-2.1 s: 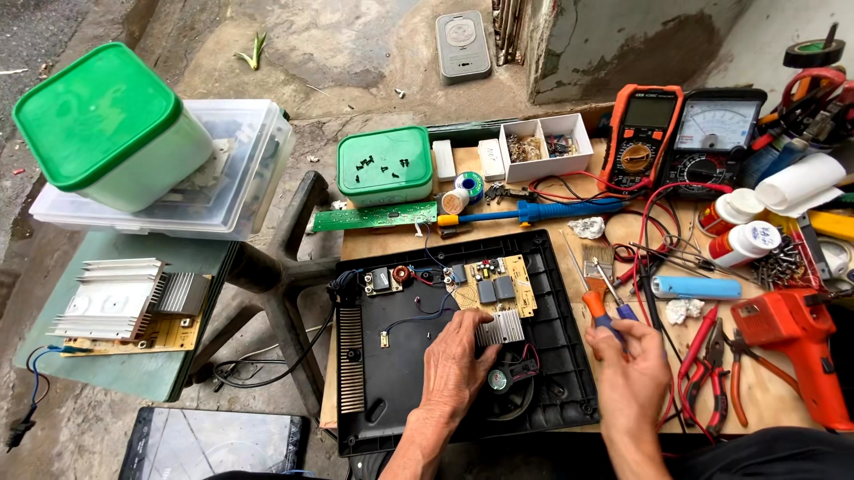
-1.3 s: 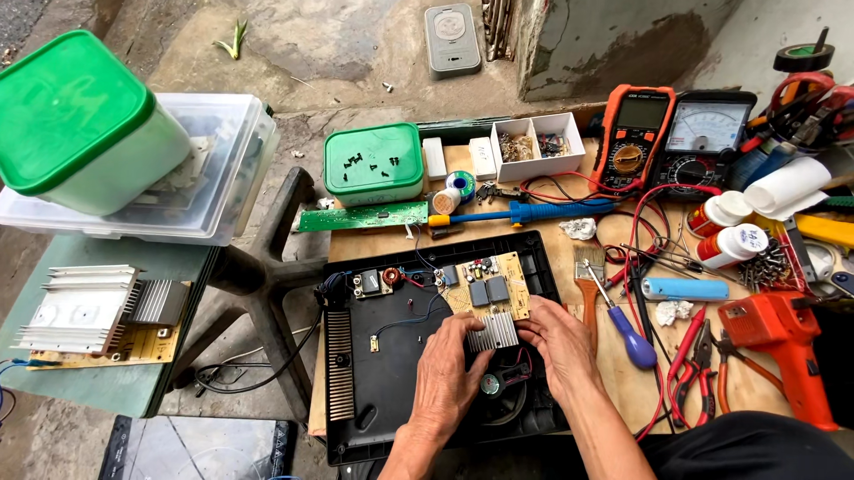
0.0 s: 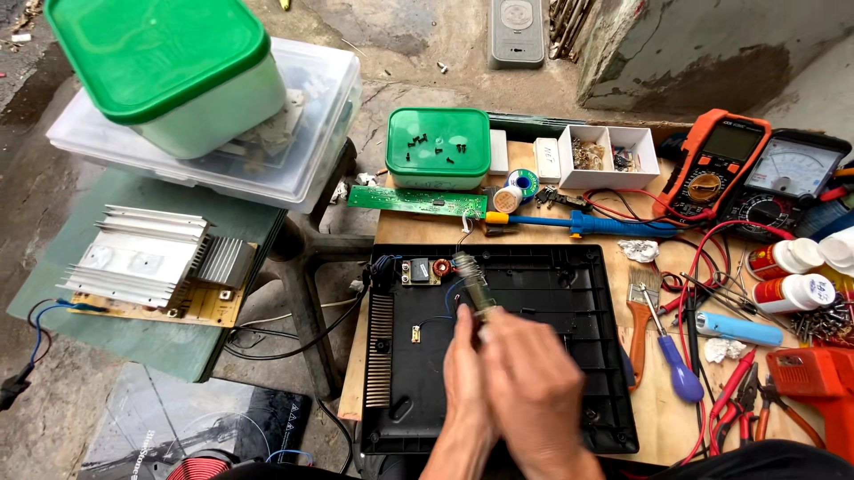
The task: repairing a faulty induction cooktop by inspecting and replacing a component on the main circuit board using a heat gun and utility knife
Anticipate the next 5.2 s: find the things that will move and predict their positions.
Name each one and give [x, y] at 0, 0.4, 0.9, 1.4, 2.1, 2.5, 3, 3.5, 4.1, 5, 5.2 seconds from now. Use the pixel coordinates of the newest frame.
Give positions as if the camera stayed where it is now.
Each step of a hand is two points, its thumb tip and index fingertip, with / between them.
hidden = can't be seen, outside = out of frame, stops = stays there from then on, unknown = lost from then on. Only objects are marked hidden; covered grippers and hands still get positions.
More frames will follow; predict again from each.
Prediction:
main circuit board with small heatsink: [475, 291] [426, 319] [425, 320] [424, 320] [440, 309] [502, 264] [521, 226] [534, 233] [533, 268] [537, 306] [537, 307]
small fuse-like component: hidden hidden hidden hidden hidden hidden hidden [430, 317] [433, 320] [477, 324] [480, 327]
left hand: [482, 342]/[464, 329] [436, 325]/[453, 310] [431, 330]/[454, 320] [426, 327]/[444, 323] [429, 326]/[449, 328] [503, 338]/[502, 320] [533, 311]/[532, 315] [434, 312]/[430, 310] [451, 321]/[439, 304] [488, 345]/[476, 316] [485, 346]/[477, 320]
right hand: [451, 350]/[445, 336] [491, 380]/[483, 361] [466, 383]/[467, 349] [444, 386]/[458, 347] [478, 362]/[493, 332] [543, 269]/[526, 272] [578, 243]/[561, 258] [576, 265]/[554, 263] [561, 330]/[530, 319] [538, 357]/[529, 346] [534, 360]/[525, 346]

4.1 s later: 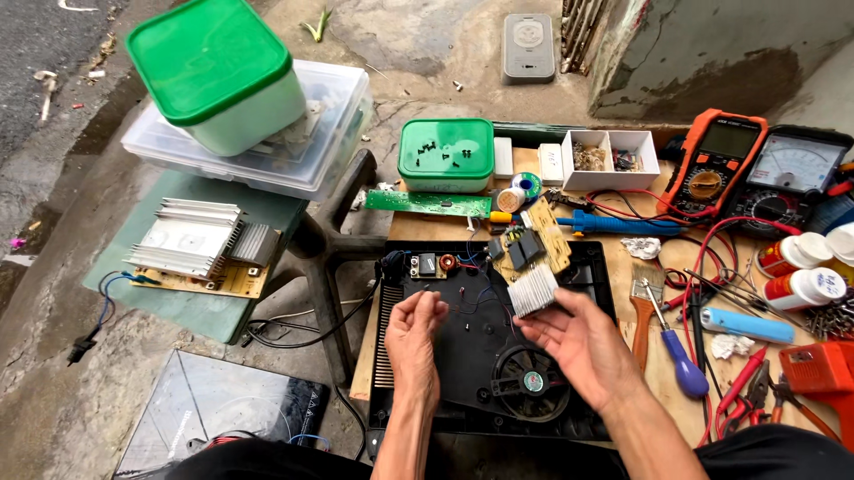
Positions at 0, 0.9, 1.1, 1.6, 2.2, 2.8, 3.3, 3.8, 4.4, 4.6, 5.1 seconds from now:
main circuit board with small heatsink: [528, 256] [536, 295] [537, 297] [530, 290] [448, 327] [449, 325] [447, 321] [447, 322] [457, 316] [452, 319] [446, 325]
small fuse-like component: [435, 301] [471, 301] [474, 304] [455, 296] hidden hidden hidden hidden hidden hidden hidden
left hand: [450, 301]/[441, 289] [478, 317]/[472, 295] [476, 319]/[473, 300] [427, 313]/[431, 305] [395, 328]/[400, 324] [391, 331]/[393, 329] [390, 336]/[394, 334] [389, 332]/[393, 329] [391, 324]/[397, 318] [394, 325]/[397, 318] [394, 333]/[396, 328]
right hand: [553, 312]/[528, 306] [536, 343]/[529, 334] [534, 347]/[527, 335] [529, 357]/[535, 319] [496, 380]/[480, 348] [488, 379]/[474, 348] [487, 383]/[473, 354] [486, 381]/[475, 352] [474, 375]/[480, 345] [478, 375]/[483, 347] [482, 368]/[486, 345]

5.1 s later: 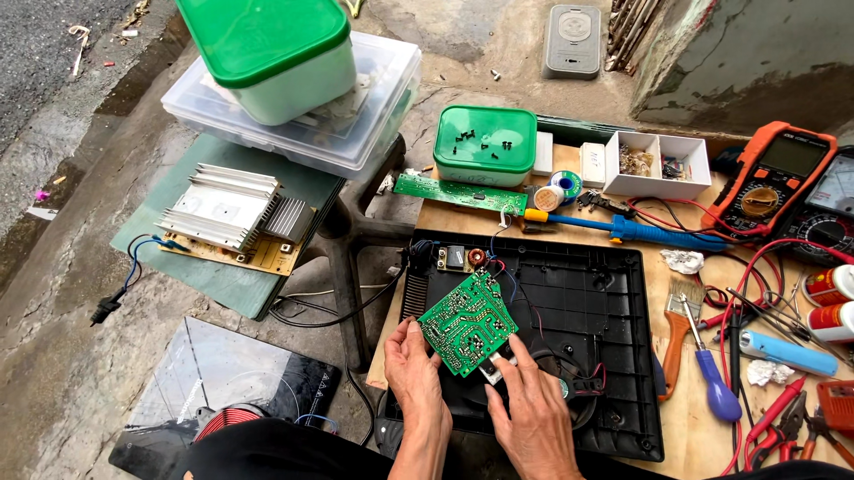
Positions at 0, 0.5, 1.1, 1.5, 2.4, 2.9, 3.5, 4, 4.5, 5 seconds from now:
right hand: [503, 374]/[510, 351] [500, 287]/[498, 295] [501, 286]/[496, 300] [503, 301]/[496, 294] [500, 296]/[494, 294] [500, 294]/[497, 302] [502, 290]/[500, 303] [504, 300]/[497, 301] stops

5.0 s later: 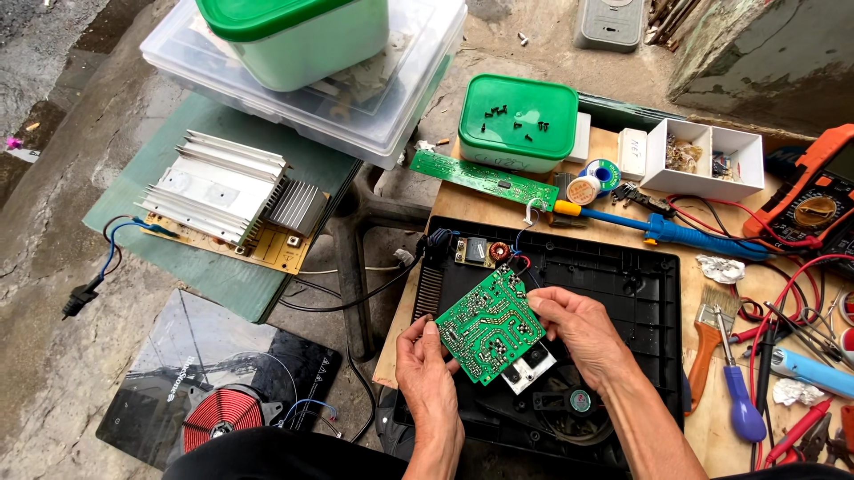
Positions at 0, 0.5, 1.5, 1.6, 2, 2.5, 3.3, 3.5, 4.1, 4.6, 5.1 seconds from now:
right hand: [528, 304]/[522, 304] [528, 301]/[522, 304] [522, 293]/[516, 300] [523, 291]/[516, 299] [538, 282]/[532, 305] [534, 290]/[527, 302] [534, 292]/[524, 298] [534, 289]/[527, 302] [533, 293]/[521, 303] [534, 292]/[526, 306] [578, 293]/[566, 296]

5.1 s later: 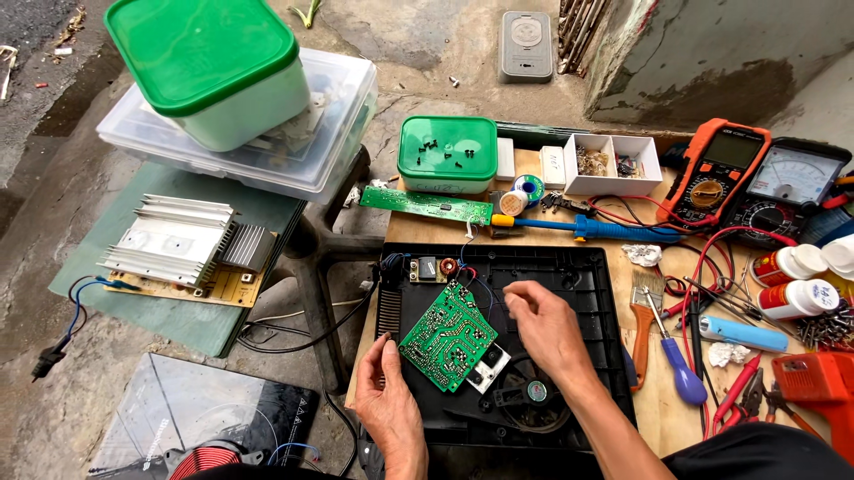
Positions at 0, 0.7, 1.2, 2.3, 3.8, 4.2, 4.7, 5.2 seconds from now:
small fuse-like component: hidden [541, 352] [548, 355] [529, 349] [500, 347] hidden hidden hidden
small black heat-shrink sleeve: hidden [544, 349] [551, 349] [534, 346] [598, 314] [619, 286] stops
left hand: [394, 346]/[393, 334] [544, 367]/[539, 350] [549, 369]/[536, 344] [521, 355]/[527, 351] [505, 350]/[511, 363] [456, 327]/[460, 317] [435, 302]/[422, 289] [465, 307]/[439, 288]
right hand: [515, 296]/[507, 301] [561, 359]/[545, 340] [568, 354]/[552, 344] [548, 361]/[534, 340] [618, 302]/[616, 305] [625, 291]/[624, 296] [658, 286]/[647, 282] [844, 240]/[824, 257]

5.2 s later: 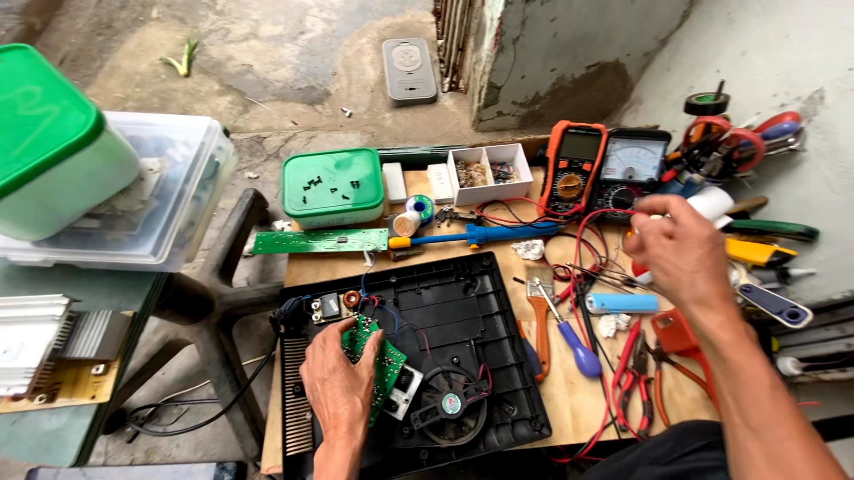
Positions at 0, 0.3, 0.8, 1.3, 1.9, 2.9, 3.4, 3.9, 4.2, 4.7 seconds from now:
left hand: [373, 337]/[345, 324] [369, 332]/[348, 325] [363, 332]/[359, 323] [361, 330]/[358, 322] [360, 330]/[356, 322] [359, 330]/[355, 324] [359, 330]/[355, 324] [355, 329]/[353, 325] [349, 328]/[346, 321] [366, 338]/[358, 327]
right hand: [655, 216]/[646, 232] [697, 315]/[694, 292] [675, 311]/[653, 313] [393, 331]/[391, 335] [386, 322]/[386, 336] [381, 321]/[382, 332] [381, 323]/[383, 331] [383, 318]/[378, 328] [494, 304]/[489, 297] [687, 379]/[712, 352]

